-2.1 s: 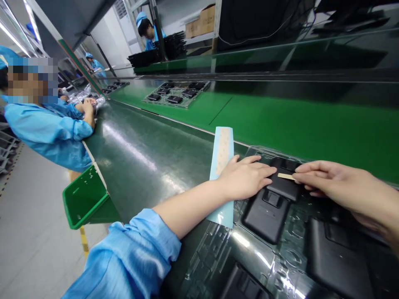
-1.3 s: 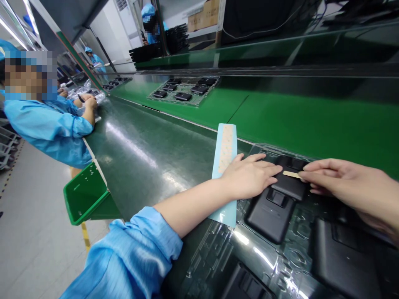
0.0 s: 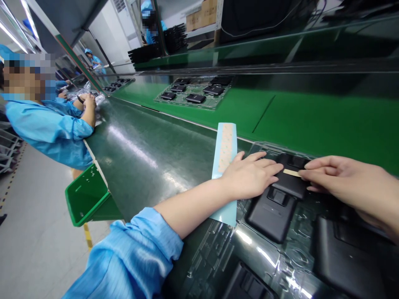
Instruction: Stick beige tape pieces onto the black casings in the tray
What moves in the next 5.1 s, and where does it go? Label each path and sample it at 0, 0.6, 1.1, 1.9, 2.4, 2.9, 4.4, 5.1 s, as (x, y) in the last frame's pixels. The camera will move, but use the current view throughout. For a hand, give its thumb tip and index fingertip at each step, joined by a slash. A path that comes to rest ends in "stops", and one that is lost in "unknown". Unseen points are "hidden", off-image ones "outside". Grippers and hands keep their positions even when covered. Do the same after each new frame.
light blue tape backing sheet: (225, 164) (225, 164) (225, 164) (225, 164) (225, 164) (225, 164) (222, 165) (303, 236)
beige tape strip: (292, 173) (294, 174) (292, 174) (291, 173) (303, 172) stops
left hand: (276, 178)/(280, 167) (272, 176)/(285, 172) (273, 176)/(285, 172) (273, 175)/(285, 172) (273, 176)/(284, 170) (278, 180)/(298, 174) (225, 173)/(209, 146) (345, 295)/(280, 178)
right hand: (294, 175)/(304, 169) (291, 177)/(303, 169) (298, 177)/(305, 170) (295, 179)/(302, 170) (337, 187)/(337, 179) (330, 225)/(309, 190) (328, 233)/(282, 191) unknown

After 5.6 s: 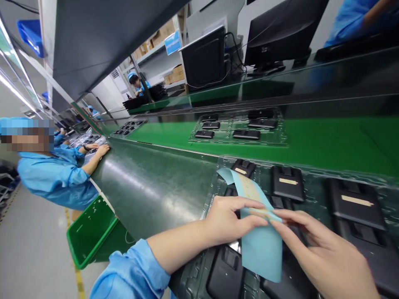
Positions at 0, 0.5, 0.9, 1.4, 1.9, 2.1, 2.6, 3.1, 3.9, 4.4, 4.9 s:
light blue tape backing sheet: (257, 214) (251, 211) (230, 227) stops
beige tape strip: (261, 213) (284, 229) (389, 250) (388, 256) (384, 260) (385, 261) (386, 263) (388, 266) (387, 267) (395, 278) (386, 268)
left hand: (269, 224)/(268, 209) (257, 215)/(254, 201) (313, 261)/(321, 218) (364, 292)/(364, 254) (365, 292)/(360, 254) (365, 295)/(361, 255) (364, 295)/(364, 257) (364, 294)/(364, 256) (365, 294)/(365, 257) (373, 295)/(366, 257) (376, 295)/(365, 258)
right hand: (277, 220)/(273, 219) (305, 229)/(303, 236) outside outside (389, 250)/outside (374, 243)/(395, 265) (377, 242)/outside (379, 248)/outside (383, 251)/outside outside outside

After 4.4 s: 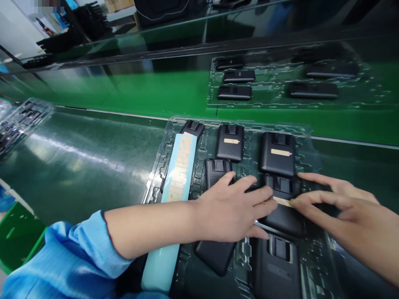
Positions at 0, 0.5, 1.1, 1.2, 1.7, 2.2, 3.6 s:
left hand: (271, 235)/(273, 201) (273, 234)/(272, 202) (271, 234)/(273, 201) (271, 234)/(273, 201) (274, 238)/(272, 205) (283, 229)/(280, 207) (285, 219)/(292, 202)
right hand: (303, 208)/(304, 215) (302, 207)/(297, 207) (313, 218)/(297, 198) (316, 221)/(300, 201) (311, 221)/(299, 207) (322, 219)/(304, 206) (328, 217)/(309, 203)

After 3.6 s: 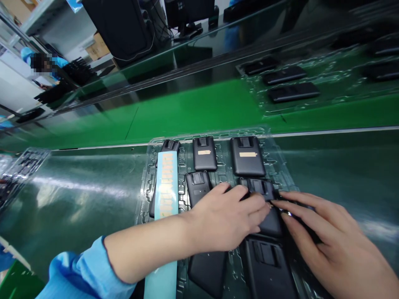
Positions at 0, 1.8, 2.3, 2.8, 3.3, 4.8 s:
left hand: (259, 224)/(265, 205) (255, 227)/(257, 208) (253, 217)/(265, 202) (257, 218)/(265, 204) (257, 205)/(249, 206) (157, 229)/(143, 194)
right hand: (288, 216)/(274, 204) (285, 233)/(264, 201) (285, 228)/(273, 214) (304, 252)/(272, 216) (310, 258)/(274, 218) unknown

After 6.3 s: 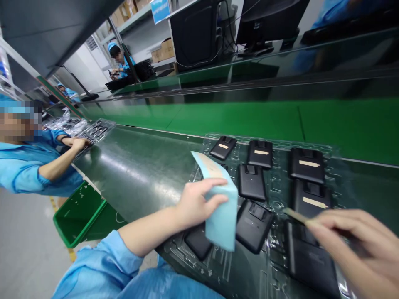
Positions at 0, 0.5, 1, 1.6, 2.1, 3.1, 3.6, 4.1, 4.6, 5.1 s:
light blue tape backing sheet: (221, 197) (202, 188) stops
beige tape strip: (258, 199) (253, 175) (253, 179) (257, 183) (255, 183) (257, 183) (258, 183) (257, 183) (259, 184) (260, 185)
left hand: (228, 197)/(229, 185) (226, 178)/(225, 156) (250, 199)/(255, 173) (250, 198)/(254, 174) (250, 198)/(254, 174) (252, 194)/(255, 180) (246, 202)/(255, 182) stops

